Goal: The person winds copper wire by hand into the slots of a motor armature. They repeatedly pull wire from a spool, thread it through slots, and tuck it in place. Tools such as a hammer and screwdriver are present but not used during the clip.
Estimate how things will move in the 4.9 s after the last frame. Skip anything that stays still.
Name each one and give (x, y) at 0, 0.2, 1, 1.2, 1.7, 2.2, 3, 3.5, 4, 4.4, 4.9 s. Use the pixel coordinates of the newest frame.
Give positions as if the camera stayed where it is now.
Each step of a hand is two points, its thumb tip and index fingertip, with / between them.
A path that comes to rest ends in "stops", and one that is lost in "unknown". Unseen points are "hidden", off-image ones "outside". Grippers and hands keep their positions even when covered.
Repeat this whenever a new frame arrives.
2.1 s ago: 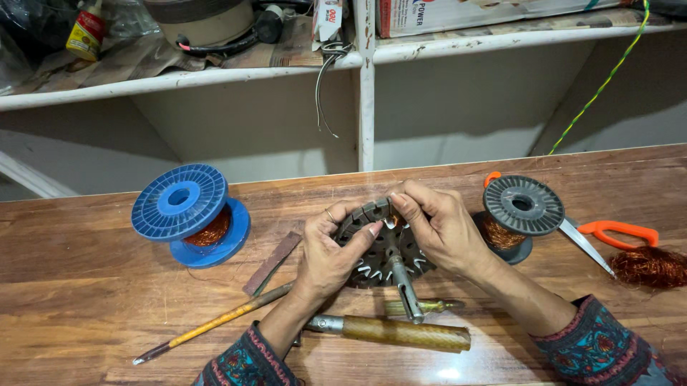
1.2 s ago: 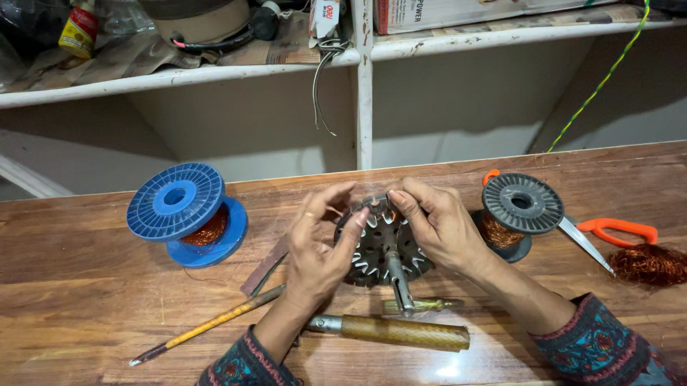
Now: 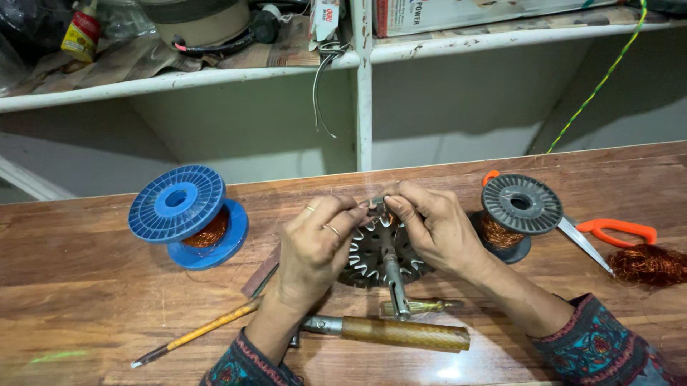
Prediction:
left hand: (358, 218)/(362, 209) (366, 230)/(361, 200) (366, 237)/(358, 212) (364, 237)/(358, 212) (367, 234)/(361, 208) (364, 236)/(356, 211) (367, 234)/(355, 227) (366, 238)/(361, 231) (361, 236)/(358, 230) (364, 234)/(359, 221) (357, 223)/(353, 211)
right hand: (389, 200)/(383, 199) (384, 213)/(374, 205) (379, 230)/(375, 222) (379, 231)/(375, 220) (382, 231)/(377, 219) (377, 236)/(373, 221) (379, 230)/(372, 211) (379, 231)/(372, 211) (377, 233)/(368, 214) (375, 230)/(365, 211) (371, 227)/(362, 210)

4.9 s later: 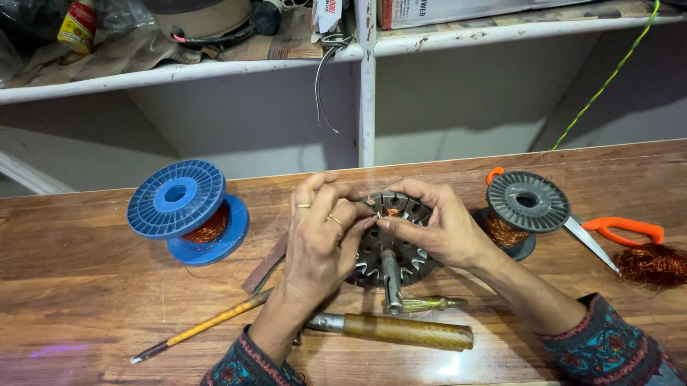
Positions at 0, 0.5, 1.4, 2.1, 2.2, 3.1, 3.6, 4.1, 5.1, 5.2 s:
left hand: (369, 220)/(365, 207) (356, 220)/(356, 207) (367, 215)/(360, 206) (372, 222)/(364, 214) (374, 221)/(366, 212) (376, 225)/(370, 217) (382, 240)/(377, 230) (381, 242)/(374, 232) (371, 229)/(367, 218) (371, 227)/(365, 215)

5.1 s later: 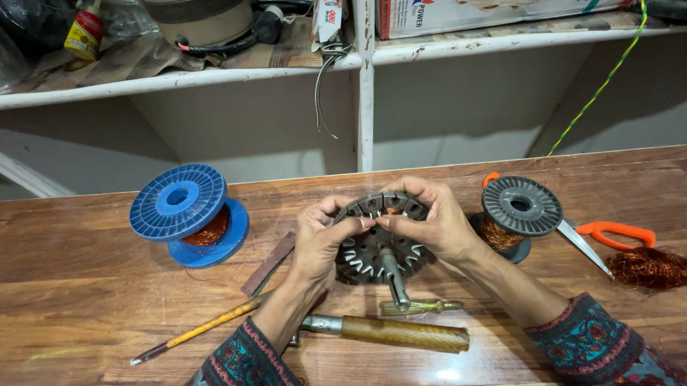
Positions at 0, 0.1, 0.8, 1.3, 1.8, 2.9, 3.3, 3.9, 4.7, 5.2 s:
round slotted motor armature with shaft: (382, 241) (380, 239) (376, 243) (378, 245) (378, 242) (378, 237) (340, 254) (343, 253) (351, 250) (347, 247)
thin copper wire strand: hidden hidden hidden hidden hidden hidden hidden hidden (377, 198) (362, 256)
left hand: (367, 223)/(363, 212) (367, 222)/(361, 210) (365, 229)/(354, 219) (360, 225)/(356, 221) (364, 221)/(360, 216) (351, 208)/(342, 194) (349, 277)/(353, 204) (333, 205)/(343, 182) (327, 200)/(351, 203) (325, 199)/(344, 204)
right hand: (382, 223)/(378, 203) (382, 221)/(378, 202) (381, 222)/(373, 211) (381, 227)/(379, 220) (382, 220)/(388, 219) (387, 211)/(380, 211) (349, 270)/(344, 244) (342, 244)/(353, 208) (376, 207)/(388, 183) (368, 258)/(396, 243)

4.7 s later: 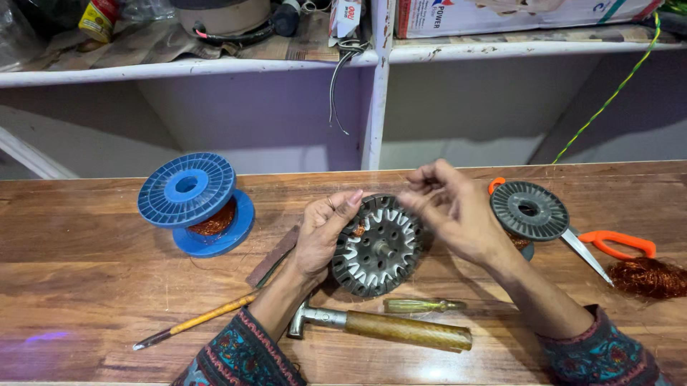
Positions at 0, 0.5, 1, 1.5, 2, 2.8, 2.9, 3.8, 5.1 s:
round slotted motor armature with shaft: (376, 246) (371, 243) (364, 242) (363, 245) (359, 251) (357, 250) (358, 250) (354, 255) (362, 245)
thin copper wire strand: (401, 197) (383, 252) (391, 209) (333, 176) (335, 189) (339, 212) (341, 209) (354, 176) (374, 140)
left hand: (356, 197)/(377, 201) (353, 196)/(370, 201) (340, 190)/(365, 202) (346, 200)/(354, 189) (325, 187)/(331, 191) (308, 184)/(305, 185) (309, 188)/(310, 189) (315, 187)/(335, 198) (341, 227)/(346, 188)
right hand: (401, 206)/(412, 183) (390, 255)/(416, 242) (392, 202)/(410, 200) (342, 173)/(347, 184) (344, 190)/(359, 201) (345, 219)/(349, 197) (349, 217)/(345, 197) (358, 167)/(361, 176) (394, 162)/(390, 142)

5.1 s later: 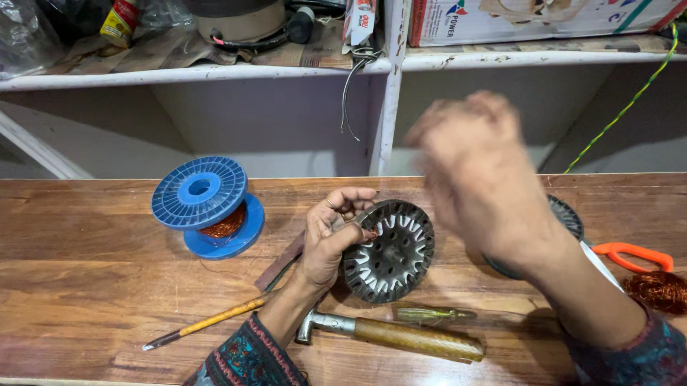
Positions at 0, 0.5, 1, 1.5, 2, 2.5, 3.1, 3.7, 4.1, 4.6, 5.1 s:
round slotted motor armature with shaft: (388, 251) (384, 253) (385, 253) (381, 265) (381, 264) (383, 251) (383, 251) (383, 253) (382, 258) (380, 261) (381, 255)
thin copper wire strand: (406, 150) (383, 192) (381, 180) (341, 209) (341, 210) (408, 174) (399, 229) (373, 190) (343, 192) (334, 204) (347, 186)
left hand: (367, 233)/(372, 195) (368, 236)/(372, 195) (367, 232)/(369, 186) (362, 233)/(365, 187) (363, 233)/(364, 198) (372, 236)/(367, 209) (371, 236)/(366, 209) (371, 236)/(366, 191) (367, 233)/(354, 189) (367, 233)/(359, 191) (366, 233)/(356, 210)
right hand: (425, 171)/(421, 152) (394, 191)/(401, 188) (387, 179)/(393, 175) (358, 206)/(373, 202) (356, 207)/(378, 204) (416, 167)/(443, 171) (408, 220)/(410, 200) (383, 189)/(395, 188) (364, 191)/(372, 184) (360, 205)/(365, 196) (364, 183)/(373, 180)

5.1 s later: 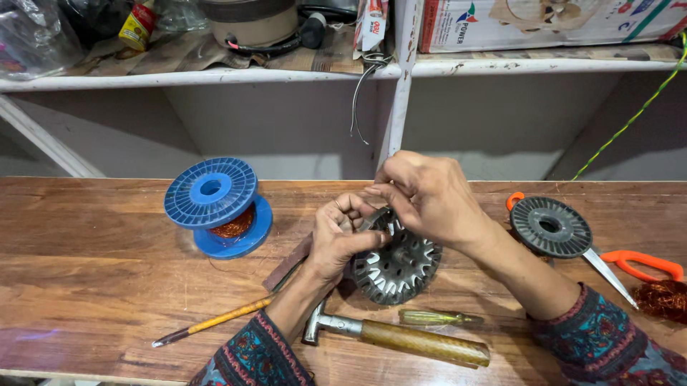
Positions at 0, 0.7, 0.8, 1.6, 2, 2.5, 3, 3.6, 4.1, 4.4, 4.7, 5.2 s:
round slotted motor armature with shaft: (396, 258) (396, 255) (401, 255) (398, 261) (396, 270) (402, 265) (401, 263) (396, 263) (400, 266) (402, 271) (400, 273) (388, 277)
thin copper wire strand: (366, 191) (463, 204) (447, 208) (388, 193) (377, 201) (405, 208) (411, 217) (405, 224) (425, 259) (427, 280) (412, 257) (393, 234)
left hand: (381, 237)/(372, 214) (383, 239)/(383, 206) (387, 240)/(391, 207) (367, 206)/(380, 199) (375, 219)/(378, 221) (381, 234)/(387, 226) (382, 227)/(385, 224) (380, 228)/(381, 217) (384, 239)/(385, 234) (379, 237)/(382, 208) (414, 271)/(405, 208) (394, 244)/(389, 234)
right hand: (383, 188)/(392, 186) (480, 196)/(479, 192) (442, 208)/(436, 177) (396, 192)/(402, 183) (387, 198)/(393, 193) (416, 210)/(413, 202) (414, 222)/(429, 212) (415, 226)/(414, 217) (435, 262)/(419, 256) (446, 288)/(440, 277) (421, 267)/(426, 259) (394, 236)/(390, 231)

